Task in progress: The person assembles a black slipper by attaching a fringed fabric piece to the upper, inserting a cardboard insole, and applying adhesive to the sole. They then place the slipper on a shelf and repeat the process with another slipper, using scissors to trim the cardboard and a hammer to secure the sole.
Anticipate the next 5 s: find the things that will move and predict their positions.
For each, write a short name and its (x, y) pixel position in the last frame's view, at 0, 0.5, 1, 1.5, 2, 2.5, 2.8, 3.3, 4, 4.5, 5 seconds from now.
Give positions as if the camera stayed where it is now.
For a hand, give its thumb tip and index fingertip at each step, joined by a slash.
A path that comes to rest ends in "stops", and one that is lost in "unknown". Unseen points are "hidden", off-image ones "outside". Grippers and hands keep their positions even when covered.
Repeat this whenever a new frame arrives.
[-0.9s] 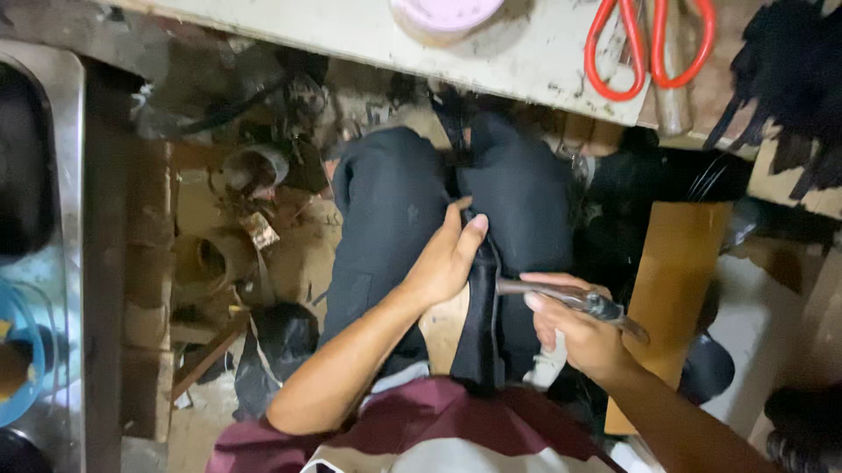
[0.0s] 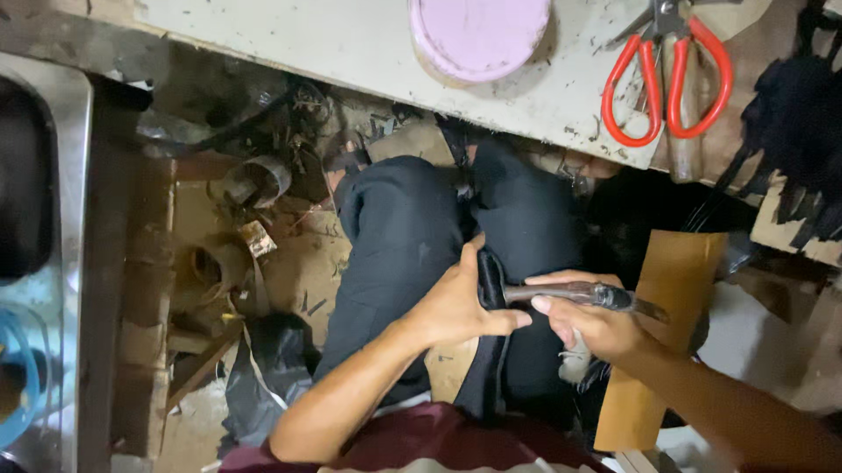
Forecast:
black slipper on wooden last: (483, 344) (475, 340) (485, 343) outside outside (472, 373) (472, 332) (456, 302) (458, 298) (467, 300) (474, 345)
metal hammer with white-wrapped handle: (587, 297) (570, 265) (597, 356) outside outside outside outside (544, 462) (554, 337) (567, 288) (579, 324)
left hand: (523, 324)/(477, 233) (514, 322)/(473, 229) (512, 377)/(506, 285) outside/(527, 472) outside/(566, 462) (452, 403)/(485, 364) (454, 339)/(486, 337) (451, 319)/(479, 324) (446, 318)/(479, 329) (458, 317)/(485, 318) (470, 267)/(473, 253)
right hand: (542, 307)/(531, 290) (533, 269)/(518, 257) (565, 361)/(539, 317) outside/(544, 446) outside/(555, 414) outside/(565, 460) (525, 457)/(531, 426) (502, 439)/(508, 415) (517, 326)/(509, 307) (530, 293)/(519, 280) (549, 322)/(531, 303)

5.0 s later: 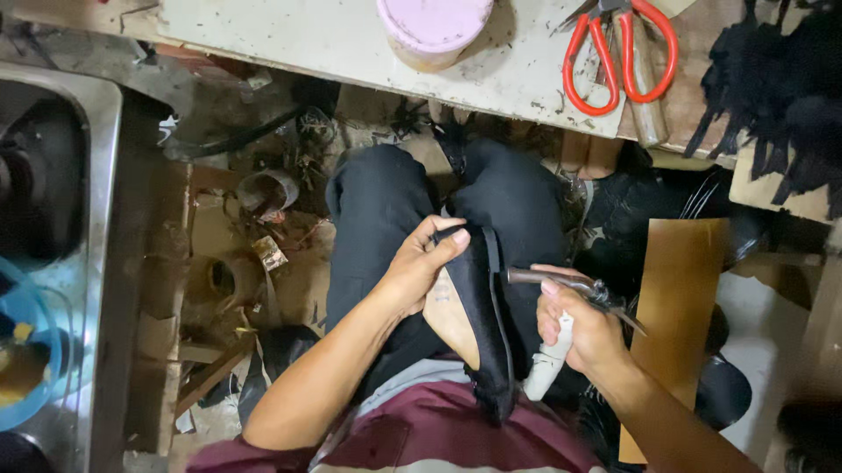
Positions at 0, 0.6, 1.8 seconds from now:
black slipper on wooden last: (475, 315) (475, 298) (450, 308)
metal hammer with white-wrapped handle: (579, 289) (581, 262) (594, 319)
left hand: (466, 237)/(469, 226) (478, 234)/(477, 224) (462, 340)/(455, 272)
right hand: (548, 288)/(530, 274) (554, 262)/(536, 250) (550, 321)/(522, 288)

